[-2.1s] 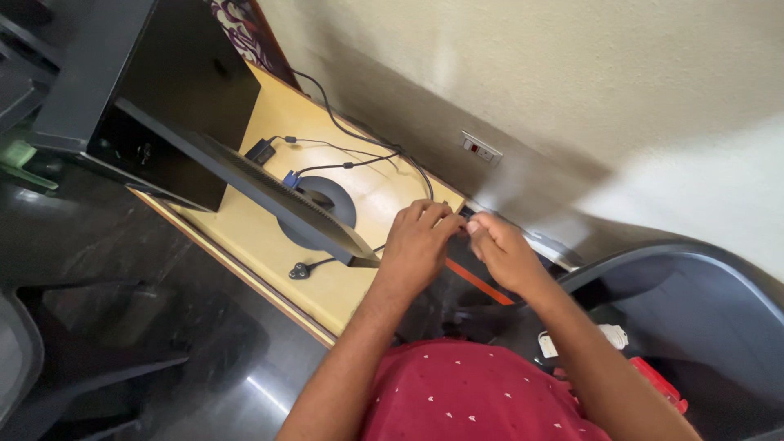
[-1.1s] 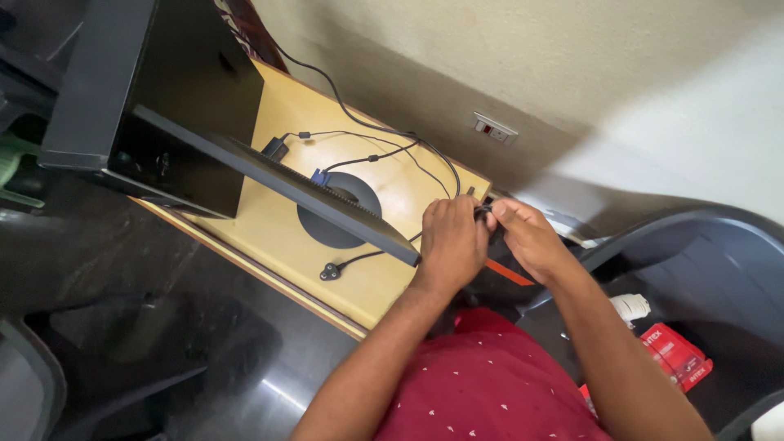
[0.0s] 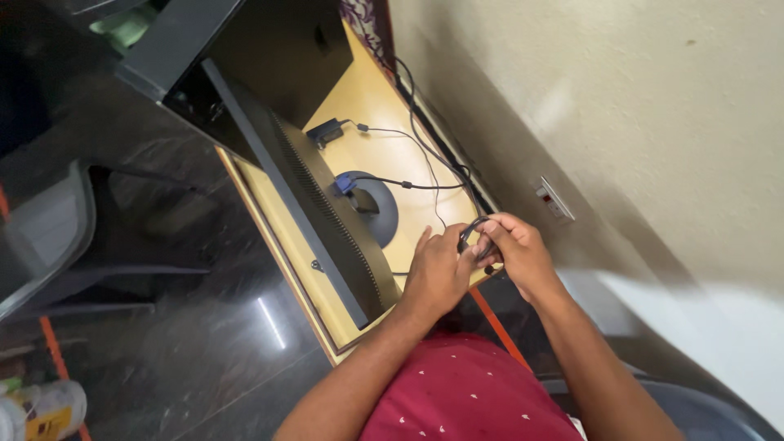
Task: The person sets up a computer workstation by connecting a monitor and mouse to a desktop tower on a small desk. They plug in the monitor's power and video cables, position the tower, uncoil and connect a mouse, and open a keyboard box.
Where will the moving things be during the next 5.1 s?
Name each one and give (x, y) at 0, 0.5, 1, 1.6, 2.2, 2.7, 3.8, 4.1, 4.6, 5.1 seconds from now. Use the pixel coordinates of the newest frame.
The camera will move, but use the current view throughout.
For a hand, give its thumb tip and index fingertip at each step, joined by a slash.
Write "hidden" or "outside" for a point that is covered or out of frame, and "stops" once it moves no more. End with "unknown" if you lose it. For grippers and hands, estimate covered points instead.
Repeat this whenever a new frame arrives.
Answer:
thin black adapter cable: (473, 235) (493, 217) (483, 226) (453, 266) (471, 241) (439, 250) (448, 239) (435, 243) (406, 244) (400, 225)
left hand: (471, 252)/(466, 229) (467, 257)/(443, 240) (463, 290)/(457, 284) (445, 318)/(443, 306) (458, 306)/(451, 296) (431, 307)/(428, 290) (456, 289)/(451, 284) (452, 288)/(446, 277) (426, 280)/(420, 268) (408, 292)/(408, 256)
right hand: (489, 223)/(477, 230) (508, 200)/(498, 206) (502, 212)/(492, 218) (457, 256)/(463, 266) (476, 229)/(467, 239) (444, 240)/(445, 248) (468, 241)/(465, 232) (430, 244)/(422, 251) (409, 239)/(395, 244) (408, 234)/(397, 233)

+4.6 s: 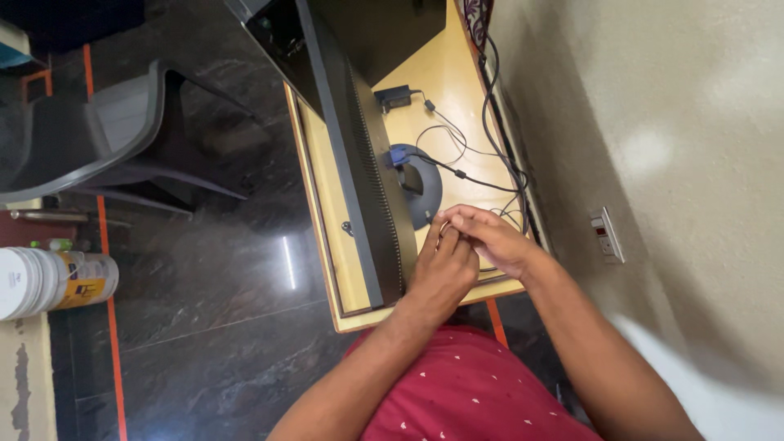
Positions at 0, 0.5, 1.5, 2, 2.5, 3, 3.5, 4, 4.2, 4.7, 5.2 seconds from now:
black flat-screen monitor: (358, 162) (358, 162) (355, 141) (346, 140) (346, 139) (346, 144) (348, 140) (354, 139) (362, 138) stops
thin black adapter cable: (453, 220) (451, 201) (458, 176) (464, 175) (462, 171) (458, 159) (455, 156) stops
left hand: (464, 259)/(462, 247) (453, 263)/(464, 228) (355, 216)/(330, 162) (345, 210)/(314, 152) (343, 206)/(309, 151) (333, 203)/(310, 153) (329, 203)/(313, 155) (334, 214)/(322, 156) (345, 225)/(336, 163) (337, 226)/(333, 159) (347, 225)/(340, 159)
right hand: (457, 216)/(440, 218) (456, 212)/(445, 208) (408, 203)/(409, 196) (403, 195)/(402, 189) stops

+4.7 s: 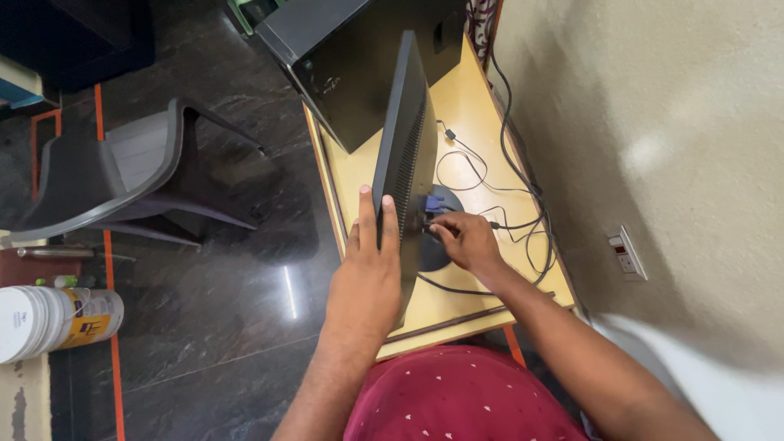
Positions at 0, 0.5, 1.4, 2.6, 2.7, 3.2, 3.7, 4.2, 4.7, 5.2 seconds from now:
black flat-screen monitor: (402, 172) (405, 176) (407, 190) (429, 169) (420, 173) stops
thin black adapter cable: (481, 183) (482, 184) (485, 188) (486, 163) stops
left hand: (385, 263)/(382, 200) (395, 262)/(389, 200) (406, 264)/(400, 200) (349, 238)/(356, 195) (348, 236)/(357, 196) (386, 209)/(396, 183) (424, 198)/(430, 177) (407, 180)/(415, 161) (375, 152)/(384, 136) (405, 120)/(413, 101)
right hand: (434, 228)/(432, 222) (435, 229)/(433, 224) (471, 250)/(472, 223) (485, 262)/(489, 251) (490, 264)/(497, 255) (538, 229)/(563, 203) (552, 226)/(543, 220) (540, 241)/(533, 226) (515, 217)/(522, 196) (490, 247)/(501, 230)

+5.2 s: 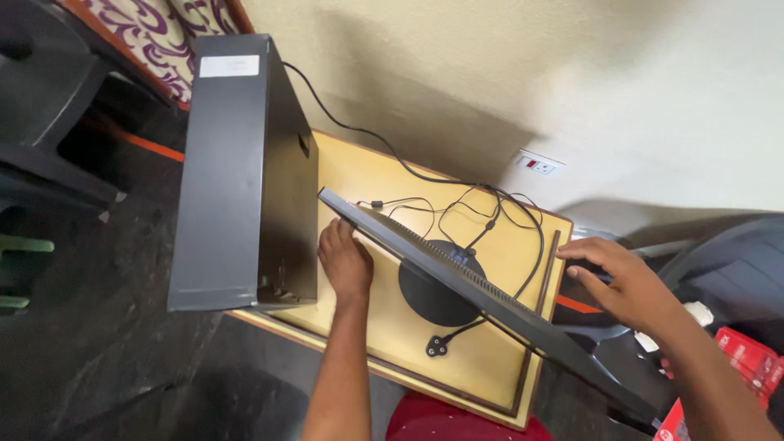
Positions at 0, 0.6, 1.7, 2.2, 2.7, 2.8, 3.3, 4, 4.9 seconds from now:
black flat-screen monitor: (459, 282) (459, 282) (449, 265) (464, 279) stops
black power adapter brick: (343, 232) (339, 246) (321, 371) (339, 324) (351, 295) (349, 284) (348, 251) (332, 264) (332, 264)
thin black adapter cable: (431, 212) (430, 210) (376, 321) (362, 286) (345, 257) (341, 251) (332, 222) (312, 236) (312, 236)
black desktop computer tower: (243, 178) (243, 178) (243, 178) (243, 178) (243, 178) (243, 178) (243, 178) (233, 157) (227, 156)
left hand: (356, 240)/(348, 220) (348, 252)/(328, 250) (337, 381)/(309, 361) (354, 335)/(332, 315) (328, 341)/(314, 298) (315, 337)/(305, 302) (264, 310)/(188, 280) (259, 283)/(191, 267) (204, 287)/(127, 245)
right hand: (572, 273)/(559, 252) (576, 273)/(565, 253) (553, 355)/(536, 304) (397, 369)/(399, 346) (335, 304)/(355, 291) (333, 295)/(349, 279) (337, 254)/(354, 247) (256, 293)/(266, 234) (224, 287)/(248, 241)

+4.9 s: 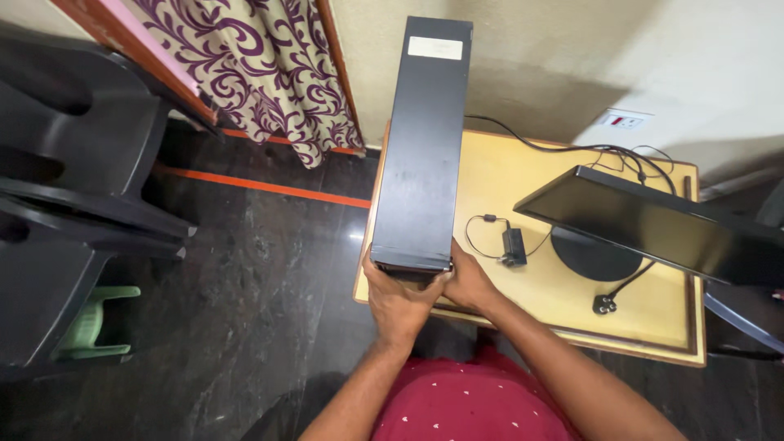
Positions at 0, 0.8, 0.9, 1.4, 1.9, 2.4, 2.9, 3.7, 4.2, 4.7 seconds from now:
black power adapter brick: (514, 246) (520, 248) (519, 249) (520, 262) (564, 278) (552, 272) (555, 280) (564, 287) stops
thin black adapter cable: (470, 233) (471, 233) (469, 236) (472, 284) (502, 250) (493, 230) stops
left hand: (446, 274)/(374, 244) (447, 333)/(444, 309) (474, 335)/(471, 306) (487, 296)/(459, 271) (514, 259)/(531, 250) (500, 274)/(500, 244) (526, 294)/(530, 262) (591, 344)/(604, 312) (698, 414)/(720, 394) outside
right hand: (429, 278)/(437, 230) (517, 260)/(530, 249) (514, 258)/(527, 252) (525, 272)/(528, 249) (577, 291)/(579, 269) (569, 286)/(562, 260) (573, 298)/(573, 266) (645, 340)/(648, 312) (745, 417)/(753, 395) outside

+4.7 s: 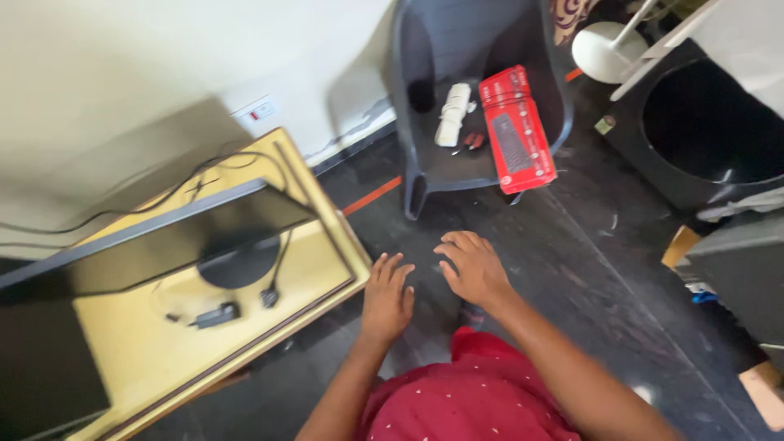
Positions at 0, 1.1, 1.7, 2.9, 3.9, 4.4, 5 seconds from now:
red and black wired mouse: (473, 141) (473, 141) (473, 141) (476, 138) (502, 114) (463, 165) (434, 284)
left hand: (410, 290)/(409, 265) (482, 164)/(481, 147) (474, 136)/(463, 116) (487, 137)/(467, 125) (523, 111)/(494, 95) (494, 165)/(447, 150) (451, 315)/(412, 270)
right hand: (443, 266)/(439, 249) (526, 144)/(524, 130) (516, 122)/(511, 115) (514, 144)/(509, 137) (495, 147)/(485, 137) (500, 168)/(488, 188) (421, 230)/(421, 233)

